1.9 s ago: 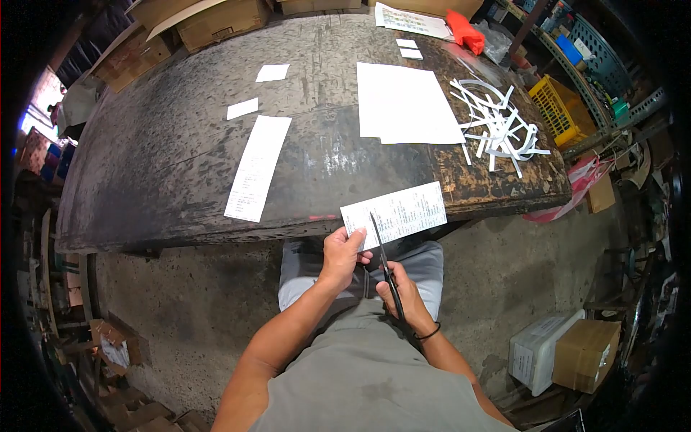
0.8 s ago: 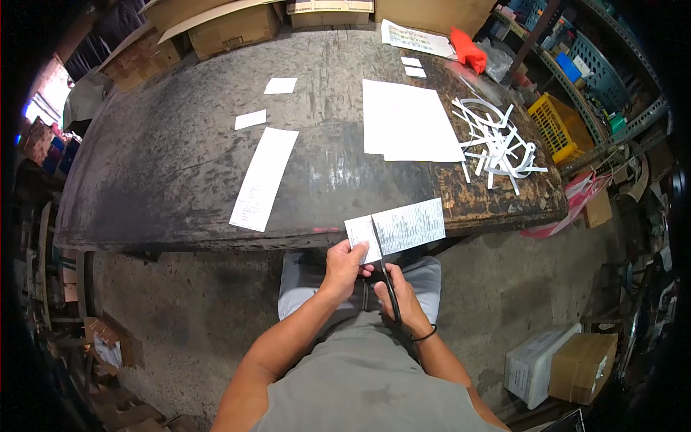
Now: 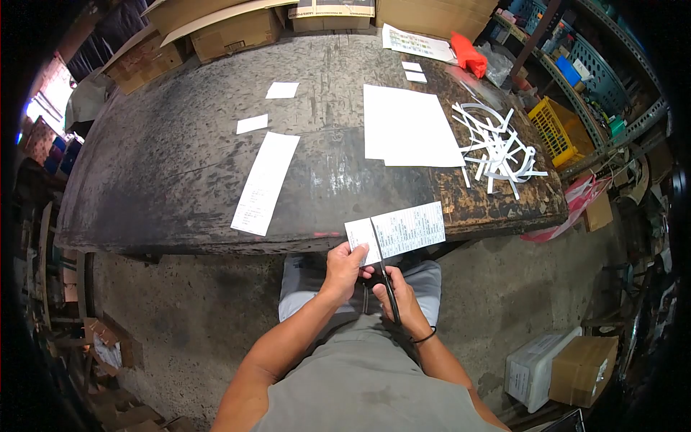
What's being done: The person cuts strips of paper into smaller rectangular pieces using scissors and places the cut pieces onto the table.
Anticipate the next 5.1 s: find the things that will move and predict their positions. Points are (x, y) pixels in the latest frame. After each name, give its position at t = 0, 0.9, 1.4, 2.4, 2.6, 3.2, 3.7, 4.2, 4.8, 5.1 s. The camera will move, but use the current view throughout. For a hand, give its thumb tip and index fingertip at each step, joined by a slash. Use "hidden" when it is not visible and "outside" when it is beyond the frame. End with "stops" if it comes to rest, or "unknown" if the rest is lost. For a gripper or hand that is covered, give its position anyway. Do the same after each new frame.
black scissors: (385, 275) (390, 265) (390, 264) (421, 279) (414, 281) (406, 296) (395, 290) stops
short printed paper strip: (396, 232) (408, 223) (407, 222) (405, 222) (387, 230) (386, 222) stops
small printed paper rectangle: (362, 240) (241, 148) stops
left hand: (366, 244)/(369, 247) (231, 151)/(229, 149) (237, 148)/(236, 132) (389, 241)/(388, 247) (366, 247)/(367, 248) (368, 241)/(370, 240) stops
right hand: (372, 285)/(383, 273) (378, 276)/(388, 266) (377, 272)/(387, 263) (421, 296)/(412, 281) (412, 296)/(407, 283) (402, 313)/(402, 298) (389, 300)/(390, 288) stops

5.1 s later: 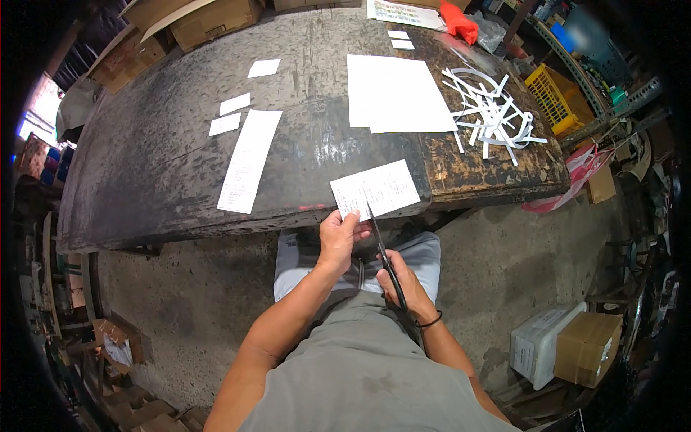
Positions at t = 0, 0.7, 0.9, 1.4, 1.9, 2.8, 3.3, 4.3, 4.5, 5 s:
short printed paper strip: (376, 191) (375, 190) (375, 190) (375, 190) (375, 190) (377, 194) (380, 203) stops

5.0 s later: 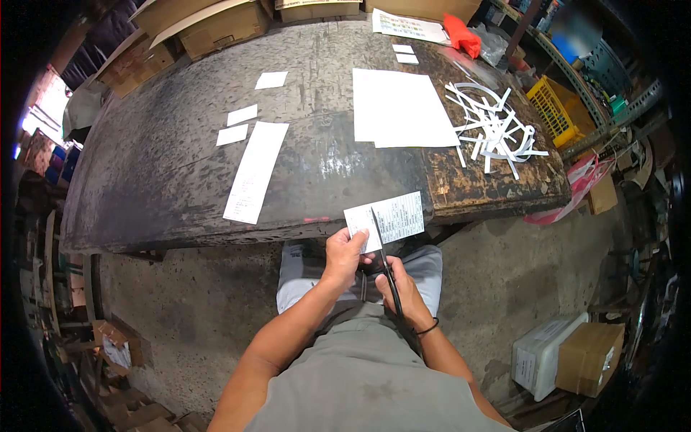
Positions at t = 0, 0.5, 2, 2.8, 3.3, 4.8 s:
black scissors: (387, 267) (384, 262) (386, 249) (385, 243) (386, 243) (443, 258)
short printed paper strip: (384, 220) (384, 219) (395, 207) (397, 208) (397, 206) (410, 203)
small printed paper rectangle: hidden hidden (354, 221) (280, 105) stops
left hand: (366, 229)/(369, 232) (365, 227)/(367, 229) (354, 225)/(356, 224) (277, 104)/(276, 97) (290, 105)/(284, 96) (398, 230)/(387, 200)
right hand: (376, 277)/(385, 264) (373, 272)/(382, 258) (374, 257)/(380, 246) (375, 260)/(386, 247) (378, 259)/(381, 247) (450, 276)/(432, 260)

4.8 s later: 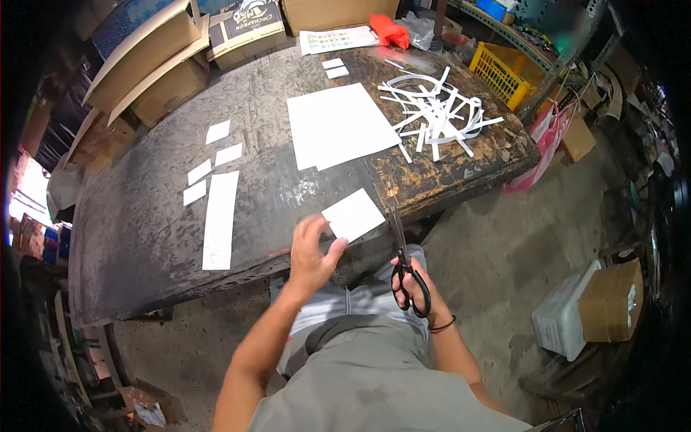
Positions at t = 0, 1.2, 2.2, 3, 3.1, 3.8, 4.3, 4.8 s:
black scissors: (403, 259) (361, 293) (350, 284) (348, 285) (348, 285) (349, 285) (350, 286) (353, 291)
short printed paper strip: (354, 216) (315, 234) (317, 231) (316, 231) (316, 231) (316, 231) (316, 231) (317, 240)
left hand: (349, 245)/(332, 219) (309, 252)/(314, 249) stops
right hand: (410, 276)/(395, 264) (355, 310)/(360, 291) (340, 299)/(349, 282) (339, 300)/(349, 283) (339, 300)/(349, 282) (339, 300)/(349, 284) (339, 301)/(349, 283) (345, 307)/(354, 289)

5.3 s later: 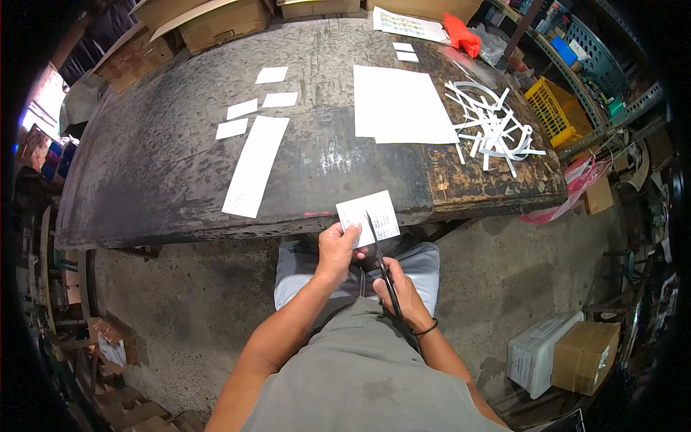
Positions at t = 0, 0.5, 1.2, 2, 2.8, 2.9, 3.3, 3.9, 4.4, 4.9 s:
black scissors: (383, 268) (383, 266) (383, 264) (381, 255) (379, 250) (378, 249) (380, 243) (393, 235) (424, 192) (400, 155)
short printed paper strip: (368, 218) (367, 217) (367, 216) (368, 215) (378, 208) (378, 208) (381, 209) (388, 199) (260, 156) (197, 133)
small printed paper rectangle: hidden hidden hidden hidden (354, 215) (353, 214) (351, 226) (369, 214) (231, 160) (190, 124)
left hand: (357, 222)/(363, 227) (359, 222)/(363, 226) (360, 221)/(364, 225) (359, 219)/(363, 223) (358, 217)/(362, 221) (357, 216)/(360, 220) (352, 229)/(356, 224) (369, 220)/(375, 215) (237, 173)/(234, 163) (185, 133)/(183, 129)
right hand: (373, 280)/(382, 264) (372, 279)/(381, 263) (371, 278)/(383, 259) (368, 264)/(379, 248) (366, 259)/(377, 244) (366, 259)/(377, 244) (374, 254)/(378, 247) (405, 234)/(389, 239) (416, 203)/(413, 191) (392, 166)/(394, 154)

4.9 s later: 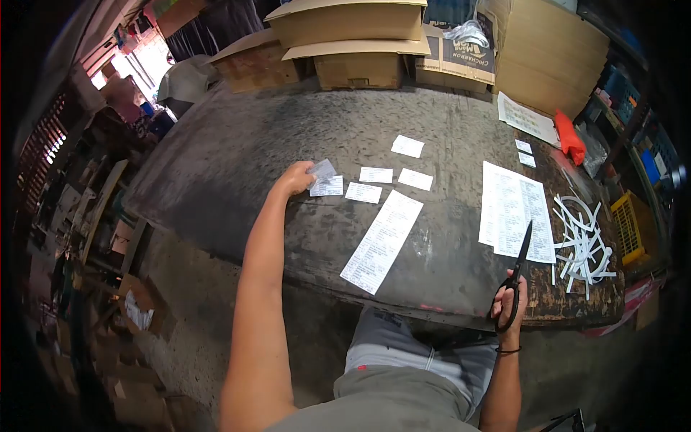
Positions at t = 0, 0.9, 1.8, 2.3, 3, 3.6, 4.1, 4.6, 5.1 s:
black scissors: (515, 276) (520, 274) (478, 339) (501, 329) (542, 317) (476, 375) (465, 364) stops
long printed paper strip: (382, 241) (382, 241) (429, 292) (475, 292) (495, 302) stops
small printed paper rectangle: (322, 171) (344, 158) stops
left hand: (314, 178)/(312, 172) (340, 162)/(340, 137) (454, 313)/(446, 318) (494, 309)/(477, 324) (461, 321)/(461, 324) stops
right hand: (509, 288)/(508, 271) (527, 281)/(518, 264) (451, 359)/(478, 325) (487, 334)/(513, 316) (530, 319)/(536, 308) (475, 388)/(471, 374) (458, 375)/(462, 360) stops

